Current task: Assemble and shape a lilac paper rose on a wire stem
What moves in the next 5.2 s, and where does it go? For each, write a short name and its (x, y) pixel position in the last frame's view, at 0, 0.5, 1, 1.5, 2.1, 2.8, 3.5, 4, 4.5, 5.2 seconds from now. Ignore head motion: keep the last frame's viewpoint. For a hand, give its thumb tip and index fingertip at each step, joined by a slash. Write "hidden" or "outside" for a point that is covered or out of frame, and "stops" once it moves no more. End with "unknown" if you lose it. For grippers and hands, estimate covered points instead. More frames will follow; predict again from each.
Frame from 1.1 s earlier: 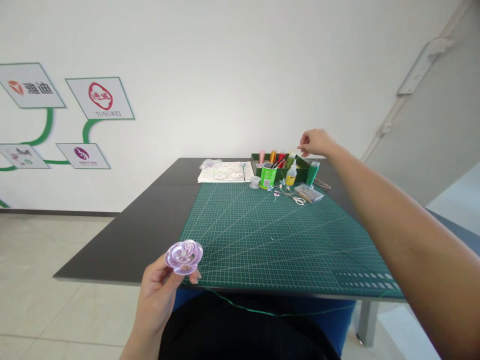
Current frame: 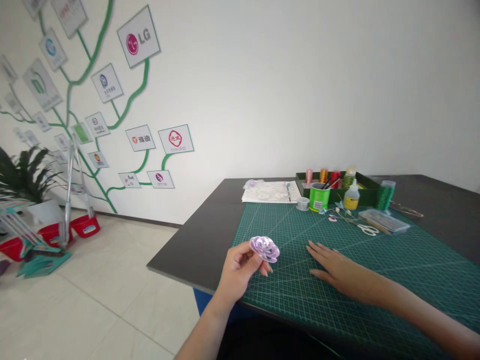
lilac paper rose on wire stem: (265, 249) (276, 240) (281, 207) (294, 193) (302, 208) (306, 217) (285, 207) (301, 229) (313, 241) (294, 215)
left hand: (265, 257)/(269, 262) (277, 244)/(279, 252) (283, 213)/(279, 224) (296, 197)/(290, 207) (293, 214)/(292, 225) (298, 219)/(301, 227) (279, 211)/(281, 218) (292, 229)/(295, 234) (304, 239)/(306, 243) (287, 217)/(290, 223)
right hand: (310, 270)/(303, 249) (319, 235)/(313, 222) (296, 235)/(279, 229) (316, 214)/(308, 222) (320, 201)/(306, 208) (301, 207)/(296, 207) (312, 237)/(302, 241) (325, 233)/(308, 232) (317, 222)/(304, 217) (308, 241)/(296, 239)

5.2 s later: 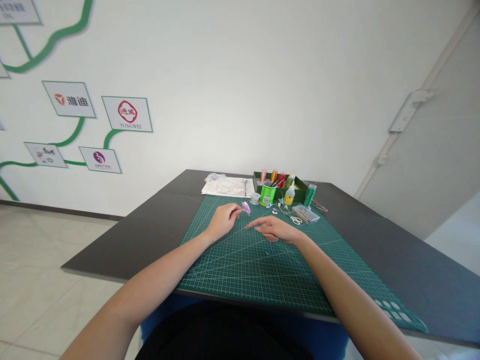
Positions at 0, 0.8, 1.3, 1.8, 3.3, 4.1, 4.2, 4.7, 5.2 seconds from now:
lilac paper rose on wire stem: (246, 208) (250, 222) (257, 232) (257, 226) (241, 200) (240, 199) (239, 200) (242, 202) (244, 206)
left hand: (240, 210)/(242, 216) (242, 222)/(243, 224) (249, 230)/(250, 232) (249, 224)/(252, 228) (242, 206)/(238, 207) (240, 205)/(237, 206) (240, 205)/(237, 206) (243, 207)/(240, 208) (245, 209)/(241, 211)
right hand: (253, 230)/(245, 229) (261, 227)/(250, 228) (262, 216)/(252, 213) (257, 221)/(249, 217) (265, 225)/(262, 228) (278, 205)/(280, 208) (276, 207)/(278, 206) (263, 208)/(261, 205) (247, 217)/(242, 219)

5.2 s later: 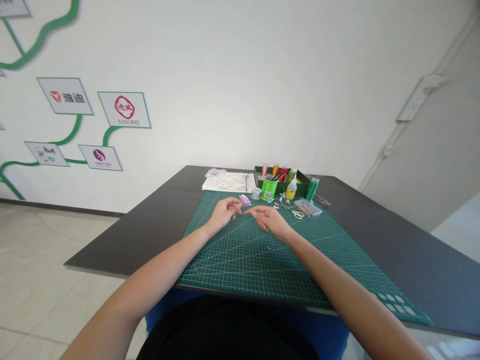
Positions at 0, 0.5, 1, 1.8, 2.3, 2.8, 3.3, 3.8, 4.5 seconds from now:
lilac paper rose on wire stem: (245, 201) (246, 203) (248, 207) (257, 230) (260, 224) (258, 216) (255, 212) (252, 208) (244, 203)
left hand: (246, 204)/(242, 206) (244, 205)/(242, 208) (242, 210)/(243, 214) (252, 226)/(254, 230) (254, 222)/(255, 226) (255, 217)/(254, 220) (254, 214)/(249, 216) (250, 209)/(245, 212) (239, 204)/(239, 208)
right hand: (248, 212)/(243, 215) (249, 217)/(243, 217) (248, 221)/(241, 221) (263, 206)/(254, 204) (262, 209)/(255, 206) (257, 216)/(253, 216) (255, 221)/(251, 221) (255, 222)/(249, 224) (252, 228)/(247, 231)

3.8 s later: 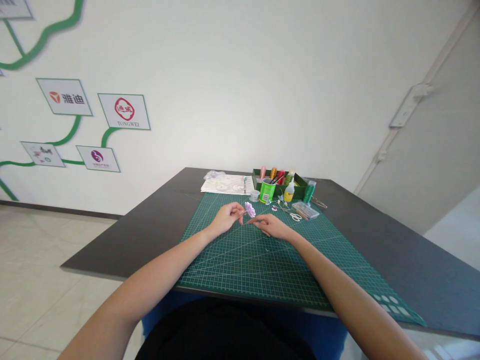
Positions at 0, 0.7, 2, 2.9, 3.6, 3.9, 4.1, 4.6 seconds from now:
lilac paper rose on wire stem: (250, 210) (242, 205) (249, 220) (256, 225) (249, 208) stops
left hand: (248, 211)/(243, 215) (238, 206)/(237, 211) (241, 218)/(244, 224) (251, 221)/(251, 228) (243, 209)/(243, 212) stops
right hand: (253, 224)/(247, 226) (250, 230)/(245, 234) (260, 215)/(249, 212) (257, 215)/(249, 211) (252, 224)/(244, 223) (250, 228)/(243, 228) stops

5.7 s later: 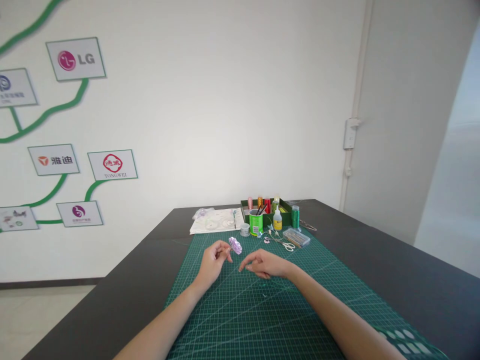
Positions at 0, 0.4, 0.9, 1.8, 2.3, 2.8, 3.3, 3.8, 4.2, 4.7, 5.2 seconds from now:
lilac paper rose on wire stem: (235, 245) (235, 245) (234, 242) (229, 238) (231, 240) (231, 241) (233, 243) (234, 245) (237, 253) (247, 270) (249, 269)
left hand: (233, 246)/(230, 252) (233, 246)/(229, 252) (234, 245)/(230, 250) (231, 246)/(225, 247) (233, 246)/(228, 249) (233, 247)/(229, 249) (232, 247)/(227, 251) (232, 248)/(227, 253) (232, 255)/(231, 260) (241, 267)/(239, 273) (246, 266)/(242, 271)
right hand: (244, 271)/(239, 274) (245, 274)/(239, 277) (245, 271)/(239, 272) (254, 248)/(247, 247) (249, 246)/(245, 238) (240, 259)/(235, 259) (244, 262)/(235, 260) (243, 268)/(232, 267) (243, 266)/(233, 266) (250, 250)/(240, 246) (250, 252)/(242, 248)

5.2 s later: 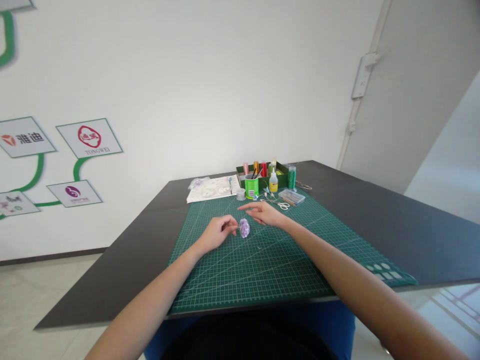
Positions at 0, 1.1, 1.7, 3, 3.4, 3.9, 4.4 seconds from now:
lilac paper rose on wire stem: (244, 228) (232, 211) (232, 211) (232, 212) (230, 211) (232, 214) (238, 221)
left hand: (240, 226)/(237, 231) (229, 213)/(227, 216) (226, 212)/(226, 216) (225, 213)/(225, 217) (223, 212)/(223, 216) (224, 215)/(224, 219) (230, 220)/(231, 225)
right hand: (245, 213)/(237, 211) (245, 228)/(237, 228) (242, 232)/(237, 233) (243, 231)/(238, 232) (241, 236)/(235, 238) (238, 233)/(231, 237) (242, 216)/(232, 215)

